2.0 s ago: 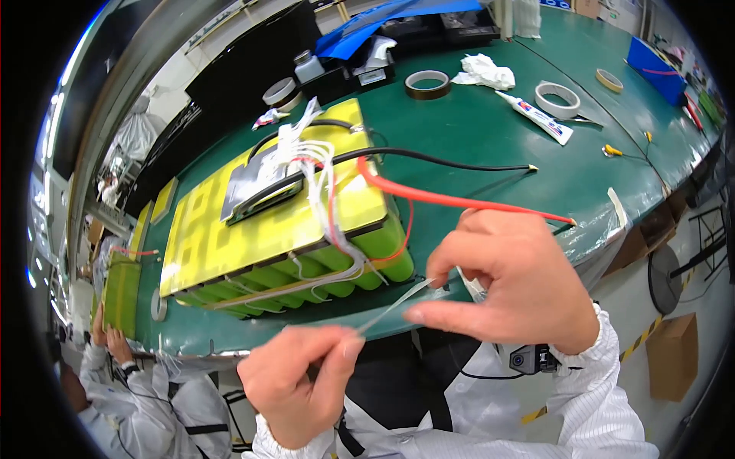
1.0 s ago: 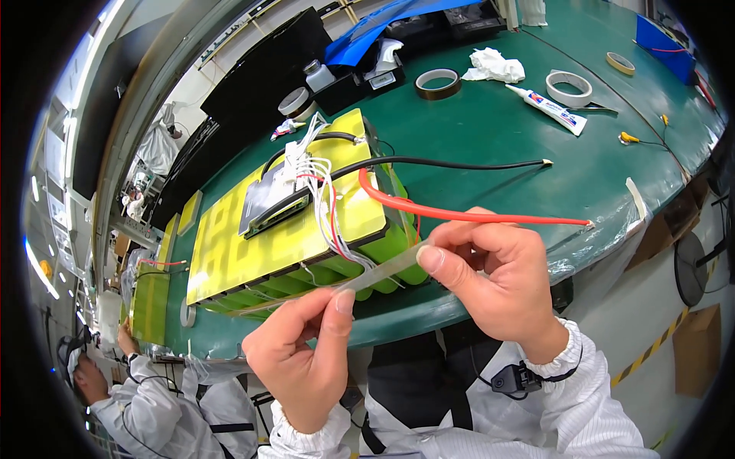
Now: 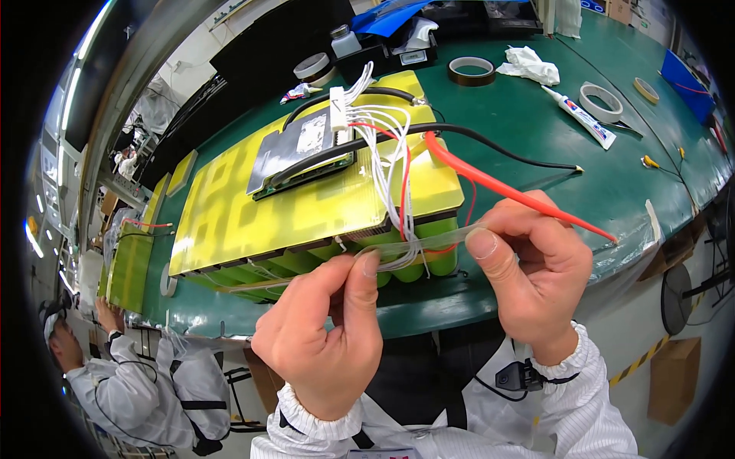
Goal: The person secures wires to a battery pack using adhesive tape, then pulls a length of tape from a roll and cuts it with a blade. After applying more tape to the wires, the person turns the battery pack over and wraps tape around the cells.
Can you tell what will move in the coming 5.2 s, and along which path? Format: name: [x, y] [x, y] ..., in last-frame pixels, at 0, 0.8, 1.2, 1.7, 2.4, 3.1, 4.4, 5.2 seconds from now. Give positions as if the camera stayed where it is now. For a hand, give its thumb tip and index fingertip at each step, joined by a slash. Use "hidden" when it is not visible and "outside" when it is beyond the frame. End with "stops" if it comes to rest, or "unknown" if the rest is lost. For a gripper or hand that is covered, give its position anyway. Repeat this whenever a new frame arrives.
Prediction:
short strip of clear filament tape: [420, 244] [414, 234] [418, 236] [416, 230] [404, 228] [411, 224] [402, 235] [421, 235]
left hand: [368, 255]/[351, 260] [362, 256]/[345, 263] [348, 259]/[331, 271] [346, 258]/[330, 271] [345, 255]/[326, 274] [350, 253]/[332, 274] [377, 249]/[334, 282] [357, 340]/[326, 360]
right hand: [466, 240]/[477, 232] [462, 218]/[467, 214] [460, 235]/[461, 226] [456, 220]/[456, 225] [439, 212]/[448, 224] [441, 197]/[458, 226] [407, 252]/[464, 257] [409, 240]/[461, 277]

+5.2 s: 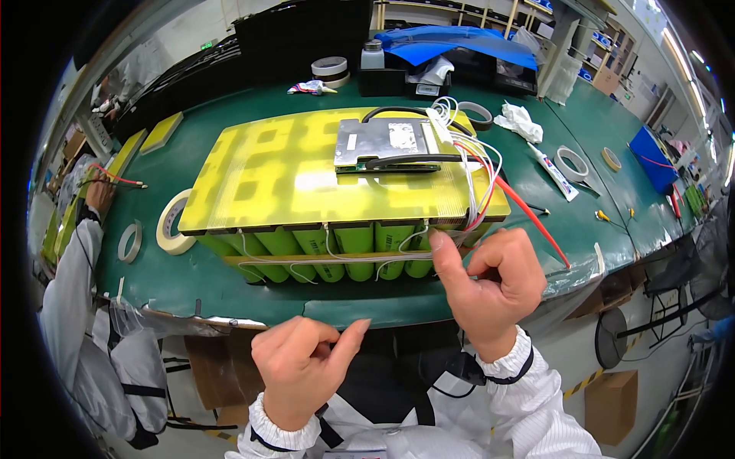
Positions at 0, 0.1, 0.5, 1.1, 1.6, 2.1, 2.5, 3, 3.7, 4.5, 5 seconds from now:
left hand: [361, 327]/[329, 346] [355, 329]/[328, 347] [347, 318]/[325, 339] [340, 318]/[318, 334] [329, 314]/[301, 322] [393, 255]/[318, 223] [386, 254]/[327, 218] [389, 251]/[341, 217] [394, 279]/[409, 246] [374, 276]/[405, 241] [370, 276]/[396, 242]
right hand: [433, 239]/[474, 271] [432, 235]/[468, 269] [416, 254]/[460, 279] [430, 242]/[477, 269] [435, 245]/[483, 262] [423, 259]/[469, 273] [418, 260]/[466, 275] [449, 263]/[487, 276] [449, 227]/[449, 239] [455, 217]/[453, 216] [471, 216]/[466, 219]

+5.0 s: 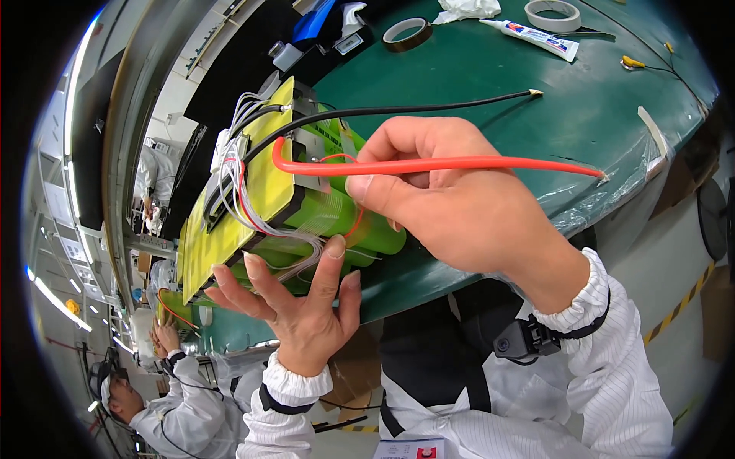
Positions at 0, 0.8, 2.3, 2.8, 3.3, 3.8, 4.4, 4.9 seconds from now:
left hand: [338, 276]/[329, 239] [337, 277]/[318, 237] [333, 271]/[338, 245] [337, 274]/[338, 246] [342, 276]/[342, 244] [343, 272]/[349, 244] [336, 261]/[359, 234] [340, 264]/[362, 236]
right hand: [351, 187]/[363, 187] [356, 184]/[365, 168] [354, 189]/[365, 186] [362, 181]/[365, 175] [369, 226]/[369, 211] [370, 220]/[364, 202] [363, 191]/[370, 192] [361, 197]/[368, 203]

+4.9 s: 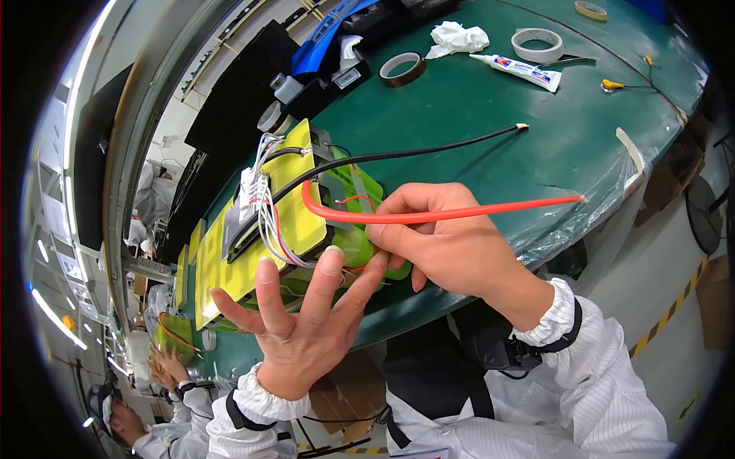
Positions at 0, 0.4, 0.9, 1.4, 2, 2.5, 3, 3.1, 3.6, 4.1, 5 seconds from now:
roll of clear filament tape: [209, 339] [209, 339] [209, 339] [209, 339] [208, 330] [199, 338] [304, 410] [309, 407] [301, 399] [287, 393] [339, 417]
left hand: [352, 290]/[372, 264] [337, 300]/[353, 274] [343, 308]/[349, 281] [262, 392]/[238, 382] [213, 342]/[208, 335] [213, 359]/[206, 355] [316, 439]/[309, 430] [322, 434]/[311, 428] [309, 419]/[310, 412] [289, 405]/[296, 399] [328, 415]/[345, 410]
right hand: [372, 230]/[378, 234] [368, 231]/[377, 236] [375, 232]/[387, 239] [463, 263]/[470, 259] [486, 266]/[494, 268] [369, 382]/[368, 381] [279, 382]/[285, 388] [278, 390]/[287, 393] [278, 364]/[281, 359] [287, 346]/[297, 343] [283, 348]/[295, 344]

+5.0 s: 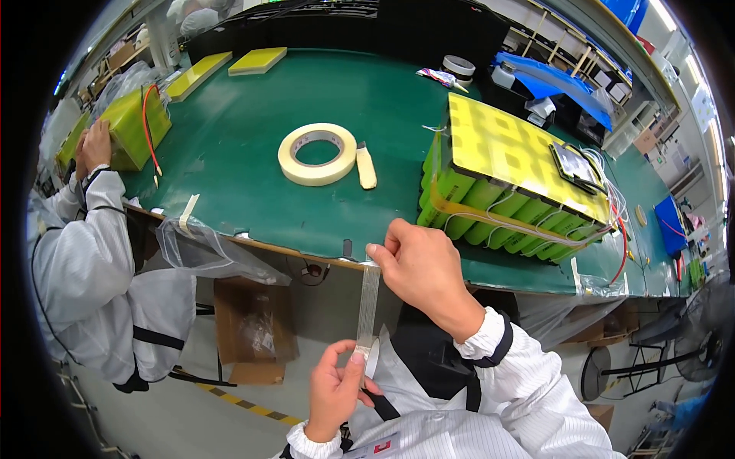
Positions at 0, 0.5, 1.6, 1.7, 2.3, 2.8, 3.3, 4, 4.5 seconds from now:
roll of clear filament tape: [364, 360] [362, 380] [369, 386] [372, 393] [380, 422] [368, 438] [361, 442] [373, 427] [374, 442]
blade with cream tape-wrapped handle: [365, 166] [365, 166] [365, 166] [365, 166] hidden hidden hidden [276, 164] [442, 372]
left hand: [359, 354]/[366, 354] [346, 358]/[354, 351] [344, 375]/[353, 364] [353, 369]/[362, 358] [369, 383]/[380, 373] [369, 409]/[373, 391] [362, 405]/[377, 400] [353, 396]/[366, 399] [365, 413]/[368, 402]
right hand: [375, 248]/[396, 254] [383, 289]/[397, 286] [631, 276]/[628, 281] [634, 299]/[632, 302] [352, 155]/[367, 138] [357, 140]/[379, 128] [357, 146]/[366, 140] [294, 191]/[308, 185] [446, 378]/[440, 363]

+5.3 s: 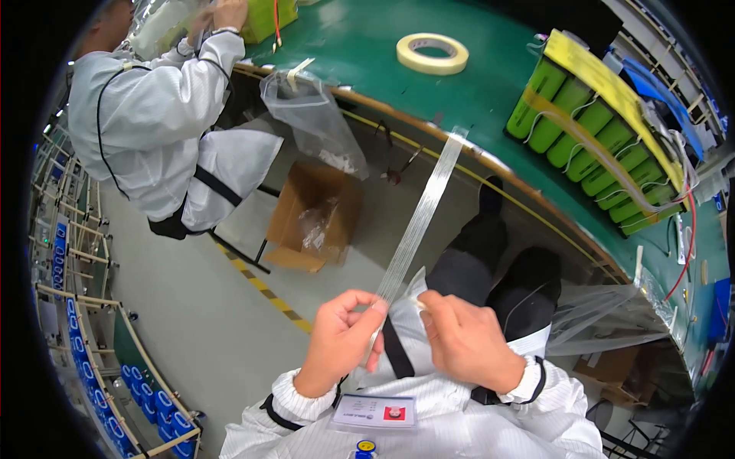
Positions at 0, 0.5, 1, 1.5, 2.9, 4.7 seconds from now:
roll of clear filament tape: [370, 339] [367, 343] [371, 346] [363, 340] [363, 356] [366, 363]
blade with cream tape-wrapped handle: [423, 304] [406, 314] [397, 314] [397, 319] [391, 321] [393, 334]
left hand: [382, 308]/[386, 311] [377, 315]/[378, 315] [377, 318]/[375, 319] [361, 318]/[371, 318] [375, 327]/[374, 337] [365, 339]/[361, 348]
right hand: [425, 320]/[420, 299] [413, 326]/[414, 311] [411, 328]/[409, 312] [406, 333]/[405, 317] [399, 332]/[402, 324] [410, 342]/[409, 329]

